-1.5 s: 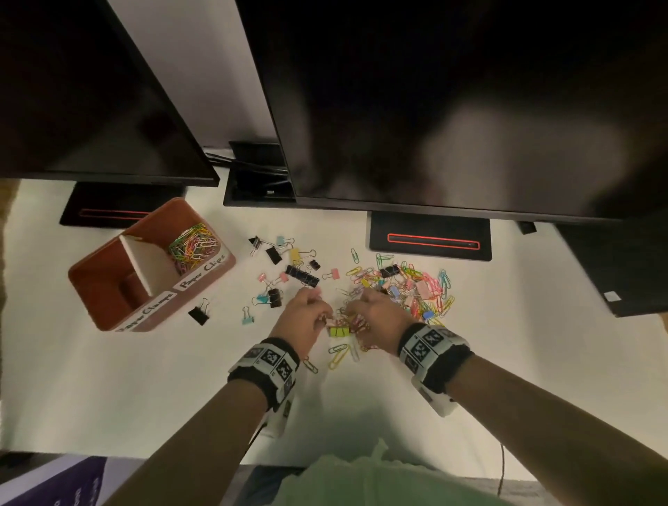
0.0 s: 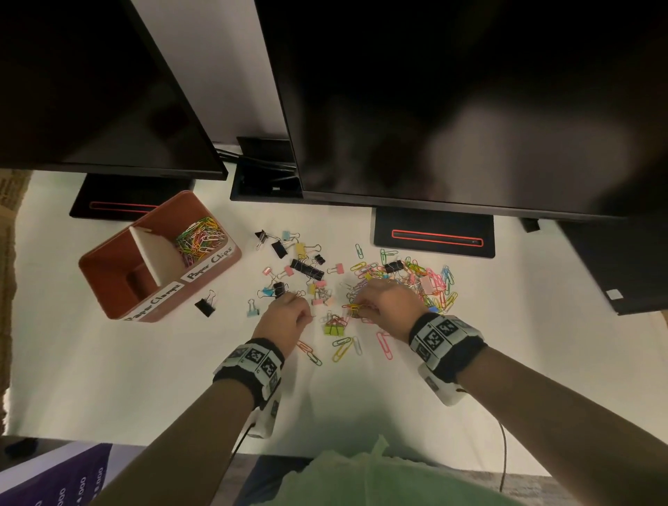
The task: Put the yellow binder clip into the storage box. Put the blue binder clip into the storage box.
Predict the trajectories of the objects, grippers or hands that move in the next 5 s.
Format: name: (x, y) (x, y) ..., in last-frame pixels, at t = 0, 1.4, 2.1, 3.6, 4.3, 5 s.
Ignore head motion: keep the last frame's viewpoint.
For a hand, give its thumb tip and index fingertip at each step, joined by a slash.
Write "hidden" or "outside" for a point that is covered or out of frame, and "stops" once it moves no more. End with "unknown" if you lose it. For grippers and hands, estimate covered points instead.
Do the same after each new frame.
green binder clip: (334, 329) (334, 329) (334, 329) (334, 329) (334, 329) (297, 311)
bunch of yellow and orange paper clips: (354, 308) (357, 319) (359, 304) (184, 220) hidden hidden
bunch of orange and green paper clips: (310, 354) (314, 361) (316, 329) (171, 221) hidden hidden
left hand: (309, 317)/(306, 319) (313, 359)/(310, 359) (313, 331)/(320, 310) (179, 229)/(180, 224) (326, 310)/(319, 306) (299, 323)/(307, 301)
right hand: (357, 308)/(354, 301) (362, 320)/(361, 316) (367, 301)/(363, 297) (183, 224)/(189, 218) (350, 302)/(345, 302) (339, 316)/(331, 298)

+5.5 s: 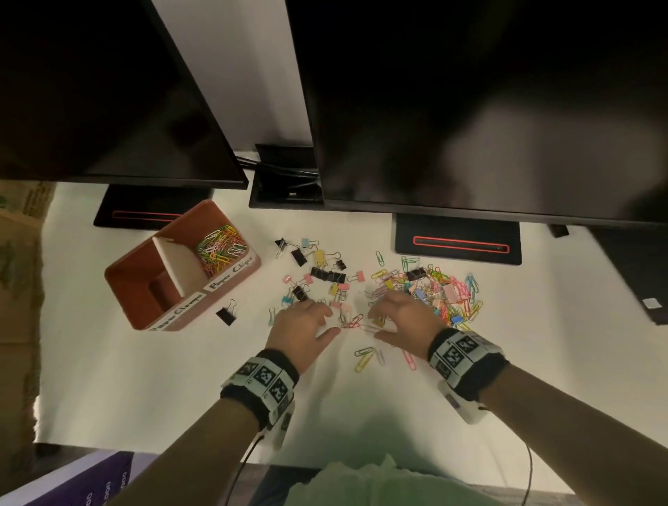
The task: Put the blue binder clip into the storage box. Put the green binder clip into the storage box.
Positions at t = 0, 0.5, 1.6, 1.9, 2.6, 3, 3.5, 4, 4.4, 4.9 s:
bunch of yellow and green paper clips: (364, 358) (364, 358) (364, 358) (364, 358) (365, 351) (366, 345) (365, 343) (367, 348) (344, 322) (196, 242)
bunch of pale pink paper clips: hidden (375, 329) (402, 341) (399, 353) (410, 334) (398, 333) (393, 333) (394, 336) (366, 316) (209, 232)
left hand: (340, 325)/(331, 312) (348, 313)/(344, 306) (356, 315)/(354, 315) (355, 316)/(353, 314) (369, 355)/(370, 332) (365, 342)/(361, 337) (361, 342)/(360, 333) (356, 343)/(359, 334) (341, 319)/(343, 321) (202, 254)/(198, 241)
right hand: (375, 332)/(368, 315) (384, 321)/(378, 313) (416, 361)/(395, 344) (399, 352)/(402, 348) (415, 348)/(408, 316) (401, 337)/(403, 328) (400, 335)/(398, 332) (398, 333)/(399, 336) (374, 315)/(376, 322) (202, 241)/(208, 230)

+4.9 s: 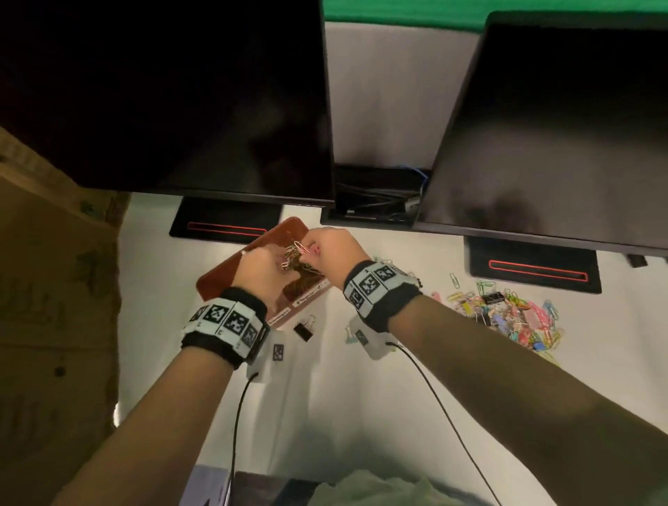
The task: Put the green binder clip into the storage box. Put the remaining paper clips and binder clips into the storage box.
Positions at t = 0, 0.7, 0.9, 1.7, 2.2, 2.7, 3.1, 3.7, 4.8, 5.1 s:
large pink paper clip: (503, 374) (503, 374) (503, 374) (509, 363) (513, 356) (516, 365) (521, 362) (518, 368) (504, 371) (514, 364)
green paper clip: hidden hidden (463, 342) (443, 340) (445, 340) hidden hidden hidden (459, 330) (454, 335)
left hand: (297, 270)/(291, 256) (444, 346)/(449, 333) (464, 349)/(469, 328) (443, 341)/(448, 325) (450, 338)/(440, 329) (456, 341)/(455, 340) (480, 333)/(474, 335) (451, 332)/(458, 323) (455, 326)/(453, 325) (448, 334)/(451, 328)
right hand: (299, 258)/(301, 246) (482, 383)/(478, 357) (474, 391)/(463, 360) (491, 355)/(479, 336) (493, 354)/(482, 336) (495, 360)/(492, 358) (500, 361)/(495, 359) (499, 362)/(489, 359) (485, 364)/(480, 364) (487, 362)/(481, 359)

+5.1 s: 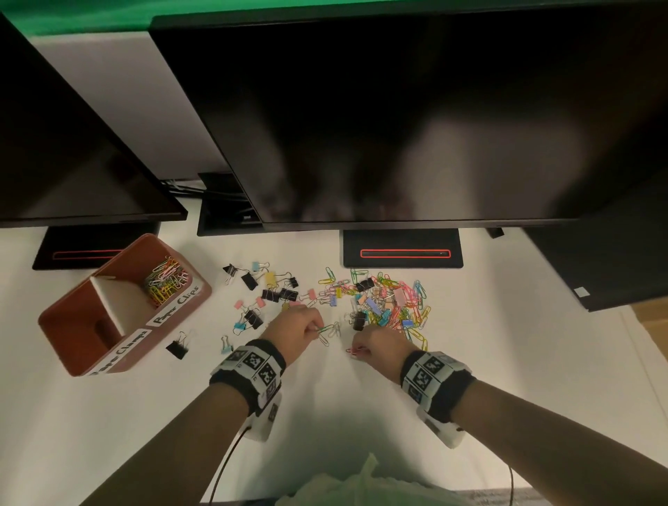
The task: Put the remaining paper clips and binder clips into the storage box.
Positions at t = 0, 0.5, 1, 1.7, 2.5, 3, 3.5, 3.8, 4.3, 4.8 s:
black binder clip: (364, 285) (364, 285) (364, 285) (364, 285) (364, 285) (364, 285) (364, 284) (359, 306) (363, 304) (368, 302)
large pink paper clip: (355, 352) (353, 358) (362, 356) (367, 354) (160, 272) hidden hidden hidden hidden hidden
green paper clip: (324, 330) (330, 336) (340, 326) (339, 331) (134, 273) hidden hidden hidden hidden hidden
left hand: (317, 329)/(321, 323) (324, 333)/(322, 329) (342, 326)/(337, 310) (321, 333)/(327, 324) (130, 285)/(131, 277) (176, 278)/(183, 267) (319, 295)/(325, 279) (306, 309)/(314, 289) (310, 304)/(311, 298) (305, 307)/(307, 308)
right hand: (355, 351)/(355, 348) (359, 353)/(357, 354) (372, 351)/(365, 352) (365, 351)/(364, 348) (158, 277)/(162, 270) (265, 277)/(263, 269) (364, 285)/(362, 278) (354, 311)/(351, 304) (339, 309)/(332, 283) (348, 310)/(346, 309)

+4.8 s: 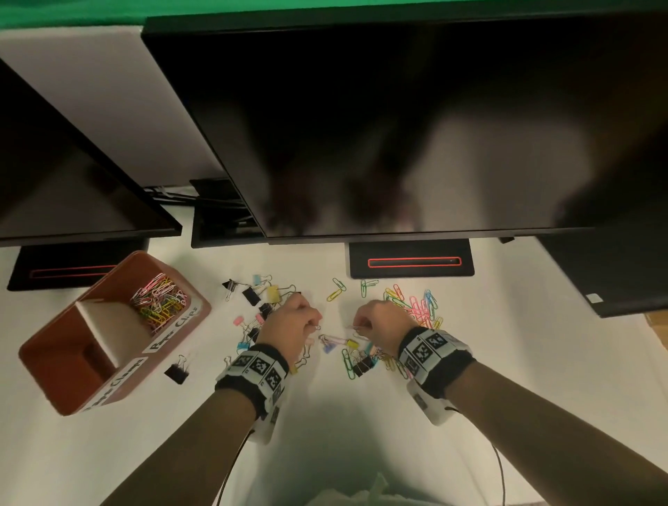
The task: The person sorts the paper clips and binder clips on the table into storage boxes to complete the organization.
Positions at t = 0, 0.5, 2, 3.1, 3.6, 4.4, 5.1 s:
black binder clip: (379, 316) (384, 314) (362, 314) stops
pale paper clips: hidden hidden (340, 288) (200, 276) (131, 297) hidden hidden
small bunch of colored paper clips: hidden hidden (383, 310) (245, 287) hidden hidden hidden
yellow paper clip: hidden hidden hidden hidden hidden (338, 303) (349, 327)
left hand: (312, 322)/(315, 324) (313, 322)/(320, 317) (336, 295)/(336, 286) (196, 286)/(192, 284) (129, 304)/(135, 286) (324, 300)/(341, 294) (347, 330)/(355, 322)
right hand: (358, 325)/(356, 323) (382, 299)/(381, 296) (384, 316)/(384, 307) (242, 292)/(243, 286) (148, 295)/(154, 281) (381, 292)/(355, 284) (379, 307)/(365, 294)

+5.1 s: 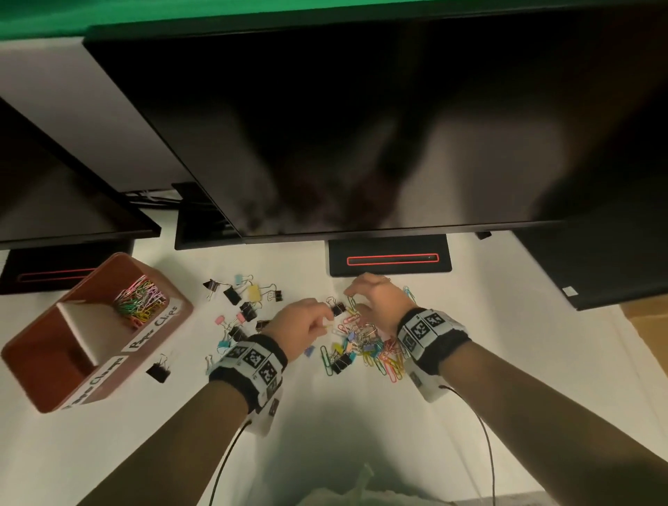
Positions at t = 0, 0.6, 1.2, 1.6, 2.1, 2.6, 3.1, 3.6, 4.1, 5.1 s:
yellow paper clip: (327, 323) hidden hidden hidden (335, 331) (335, 328) (308, 317) (98, 300) hidden hidden
small bunch of pink paper clips: hidden hidden hidden hidden (407, 304) (383, 307) (350, 307) (97, 294) hidden hidden
left hand: (324, 326)/(332, 318) (334, 329)/(334, 329) (333, 327)/(331, 320) (333, 325)/(332, 319) (333, 325)/(333, 321) (329, 327)/(332, 320) (309, 318)/(310, 317) (109, 307)/(105, 301) (178, 319)/(185, 303) (334, 360)/(330, 356)
right hand: (357, 304)/(344, 291) (360, 314)/(357, 314) (360, 312)/(357, 314) (365, 309)/(359, 311) (399, 307)/(403, 302) (382, 305)/(387, 299) (349, 305)/(347, 304) (101, 297)/(100, 293) (230, 300)/(226, 296) (368, 355)/(365, 347)

